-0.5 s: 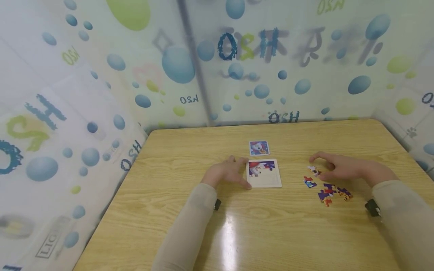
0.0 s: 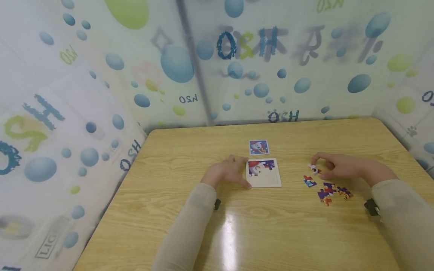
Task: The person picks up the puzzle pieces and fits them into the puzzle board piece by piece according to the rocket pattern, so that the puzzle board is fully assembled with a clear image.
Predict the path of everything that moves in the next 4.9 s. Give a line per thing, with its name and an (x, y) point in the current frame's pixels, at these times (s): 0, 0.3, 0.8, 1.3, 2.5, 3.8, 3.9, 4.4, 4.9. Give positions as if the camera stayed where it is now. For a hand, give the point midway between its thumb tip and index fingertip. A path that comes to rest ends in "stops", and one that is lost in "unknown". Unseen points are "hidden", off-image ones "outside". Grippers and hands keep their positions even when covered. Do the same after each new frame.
white puzzle piece: (314, 169) (314, 169) (314, 169) (316, 169) (288, 159) (262, 168) stops
right hand: (310, 170) (309, 169) (309, 171) (311, 170) (280, 163) (257, 172) stops

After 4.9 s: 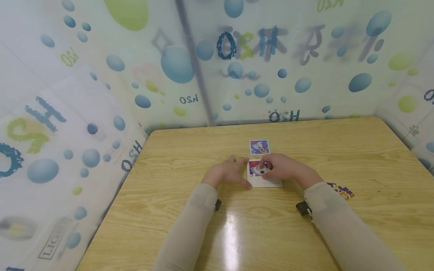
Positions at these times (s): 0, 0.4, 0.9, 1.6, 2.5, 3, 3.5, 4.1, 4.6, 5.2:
right hand: (257, 173) (258, 173) (258, 173) (258, 174) (307, 172) (339, 187) (339, 191) stops

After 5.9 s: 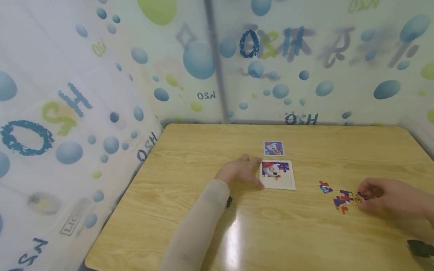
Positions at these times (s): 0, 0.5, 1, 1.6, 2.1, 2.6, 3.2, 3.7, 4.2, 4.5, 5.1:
yellow and purple puzzle piece: (361, 198) (353, 187) (343, 181) (340, 179) (340, 179) (340, 179) (340, 179) (340, 179) (340, 179) (340, 179) hidden
red and purple puzzle piece: (347, 196) (347, 196) (347, 196) (347, 196) (349, 197) (352, 198) (353, 198) (353, 199) (352, 197) (347, 187) (320, 170)
right hand: (355, 197) (345, 189) (336, 183) (342, 192) (349, 199) (348, 198) (350, 196) (351, 197) (351, 197) (347, 189) (319, 173)

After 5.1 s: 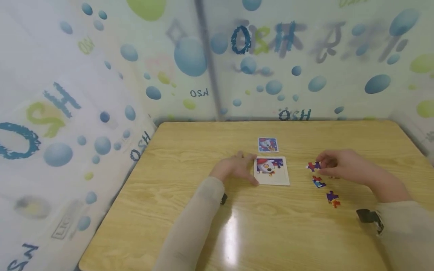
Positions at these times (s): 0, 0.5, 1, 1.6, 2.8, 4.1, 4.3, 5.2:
red and purple puzzle piece: (314, 166) (294, 167) (281, 167) stops
right hand: (313, 168) (292, 169) (281, 170) (278, 171) (275, 171) (310, 167) (316, 172) (317, 182)

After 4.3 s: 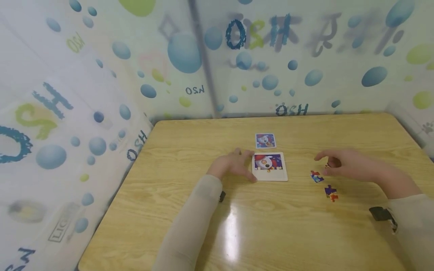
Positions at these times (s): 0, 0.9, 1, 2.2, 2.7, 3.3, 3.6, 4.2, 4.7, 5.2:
blue and red puzzle piece: (317, 177) (317, 178) (317, 178) (312, 171) (292, 163) (266, 167) (261, 170) (259, 173) stops
right hand: (313, 167) (315, 178) (315, 178) (310, 174) (291, 167) (266, 170) (259, 172) (258, 176) stops

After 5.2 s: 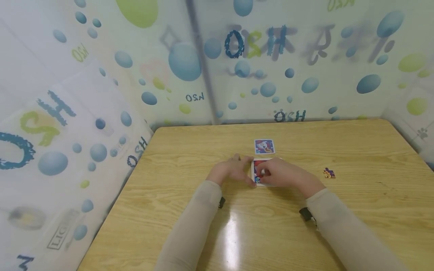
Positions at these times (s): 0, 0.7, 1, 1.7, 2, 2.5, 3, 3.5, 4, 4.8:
right hand: (256, 179) (293, 175) (311, 173) (326, 170) (325, 172) (324, 173) (324, 173) (328, 182) (323, 201) (325, 201)

